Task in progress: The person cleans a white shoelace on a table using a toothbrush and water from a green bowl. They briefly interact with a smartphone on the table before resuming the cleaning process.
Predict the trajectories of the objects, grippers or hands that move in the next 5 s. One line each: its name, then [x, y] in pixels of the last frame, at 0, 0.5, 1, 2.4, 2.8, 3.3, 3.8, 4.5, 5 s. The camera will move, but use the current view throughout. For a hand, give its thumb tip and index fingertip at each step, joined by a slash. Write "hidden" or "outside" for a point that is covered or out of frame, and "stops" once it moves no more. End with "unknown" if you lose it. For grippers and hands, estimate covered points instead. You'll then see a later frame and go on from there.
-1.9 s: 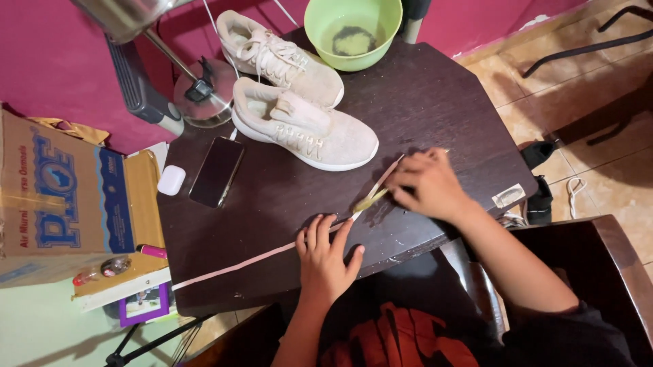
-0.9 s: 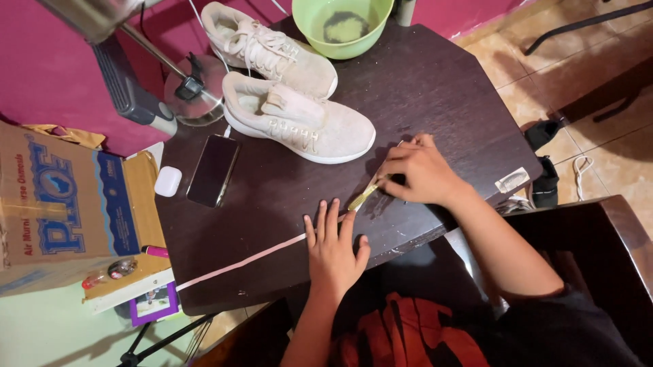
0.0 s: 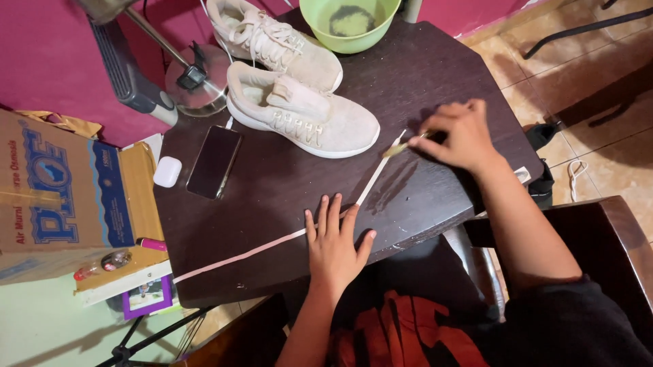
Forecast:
yellow toothbrush: [418, 139] [401, 159] [400, 164] [402, 175] [444, 54] outside [441, 113] [446, 148] [428, 157]
right hand: [409, 149]/[419, 141] [391, 165]/[408, 157] [391, 167]/[407, 159] [406, 168]/[418, 166] [457, 49]/[456, 49] outside [452, 106]/[443, 106] [463, 153]/[443, 148] [445, 167]/[430, 155]

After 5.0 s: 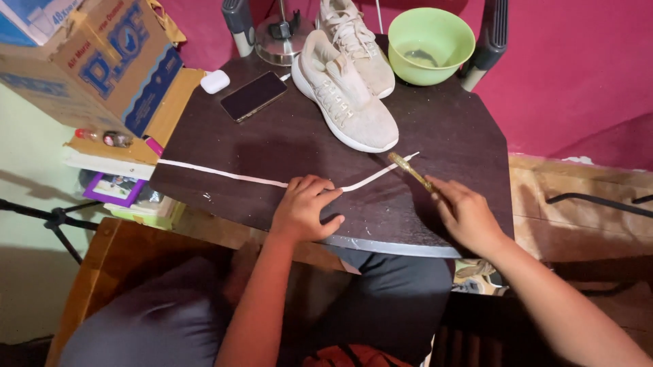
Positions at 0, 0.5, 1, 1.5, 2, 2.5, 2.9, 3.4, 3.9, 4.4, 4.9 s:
yellow toothbrush: [423, 181] [422, 188] [419, 189] [404, 209] [403, 209] [420, 193] [413, 206] [417, 208] [411, 216] [437, 191] [415, 228]
loose white shoelace: [287, 186] [295, 199] [301, 193] [308, 204] [305, 209] [308, 218] stops
left hand: [339, 219]/[340, 193] [354, 225]/[357, 209] [360, 216]/[355, 199] [375, 230]/[373, 207] [377, 235]/[365, 213] [376, 243]/[365, 223] [378, 250]/[370, 229] [375, 248]/[366, 227] [379, 246]/[371, 223] [382, 250]/[374, 226] [381, 252]/[374, 228]
right hand: [433, 196]/[425, 181] [435, 208]/[426, 193] [436, 205]/[421, 189] [418, 222]/[408, 212] [421, 224]/[406, 214] [441, 219]/[424, 203] [433, 235]/[422, 219] [441, 227]/[429, 214] [437, 232]/[417, 215] [454, 214]/[443, 203] [445, 234]/[423, 221]

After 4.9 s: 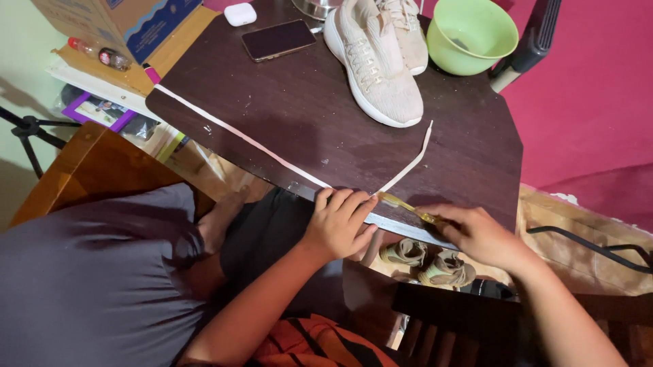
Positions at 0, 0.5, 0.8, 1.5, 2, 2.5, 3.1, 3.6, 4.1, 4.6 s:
yellow toothbrush: [415, 210] [423, 189] [423, 196] [428, 191] [421, 196] [415, 204] [412, 203] [427, 188] [437, 181] [419, 197]
right hand: [446, 222]/[425, 204] [441, 216]/[422, 200] [443, 219]/[423, 203] [450, 214]/[436, 202] [446, 214]/[431, 202] [437, 210]/[427, 204] [436, 213]/[421, 203] [441, 210]/[427, 202] [451, 206]/[440, 200] [441, 206]/[426, 200]

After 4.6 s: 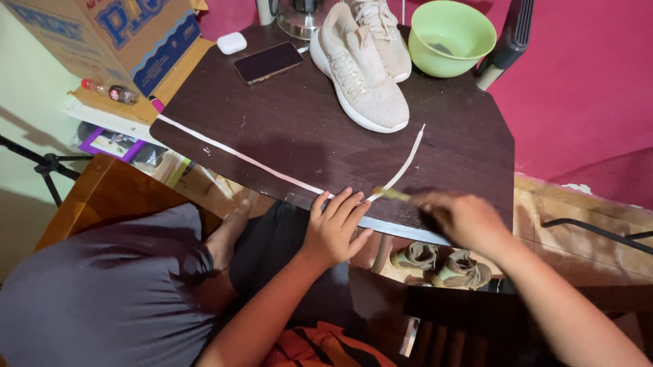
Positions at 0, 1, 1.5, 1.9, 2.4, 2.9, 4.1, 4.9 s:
yellow toothbrush: [411, 199] [438, 181] [408, 202] [434, 180] [406, 199] [409, 195] [408, 193] [421, 187]
right hand: [433, 206]/[419, 201] [449, 204]/[440, 191] [430, 210]/[418, 203] [447, 198]/[436, 192] [432, 207]/[417, 198] [430, 204]/[417, 198] [428, 208]/[417, 200] [441, 201]/[423, 191]

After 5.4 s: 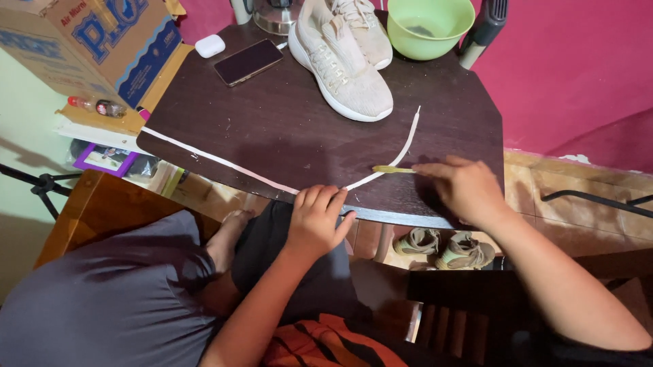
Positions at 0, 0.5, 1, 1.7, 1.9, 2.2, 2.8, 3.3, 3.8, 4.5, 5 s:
yellow toothbrush: [412, 170] [395, 181] [402, 179] [389, 181] [424, 153] [399, 170] [397, 174] [386, 186] [397, 176] [387, 183] [397, 173]
right hand: [431, 179]/[414, 174] [420, 199]/[398, 185] [426, 192]/[416, 186] [408, 186]/[395, 179] [436, 169]/[422, 158] [418, 179]/[398, 171] [417, 182]/[398, 175] [408, 189]/[389, 183] [416, 181]/[400, 177] [410, 187]/[392, 180] [418, 180]/[399, 175]

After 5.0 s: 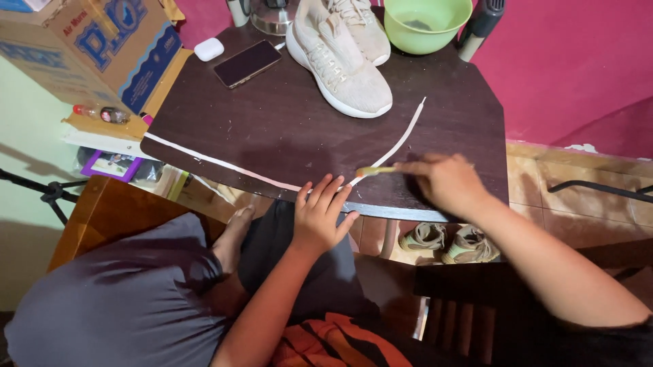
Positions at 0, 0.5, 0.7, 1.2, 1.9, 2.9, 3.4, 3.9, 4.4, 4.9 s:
yellow toothbrush: [399, 168] [415, 160] [399, 165] [384, 182] [454, 134] [387, 184] [396, 166] [399, 169] [385, 190] [408, 163]
right hand: [420, 174]/[401, 170] [432, 166]/[412, 162] [419, 174]/[398, 169] [406, 185]/[384, 178] [460, 152]/[455, 144] [410, 194]/[396, 187] [413, 188]/[394, 174] [418, 187]/[398, 174] [407, 200]/[384, 189] [421, 183]/[400, 171]

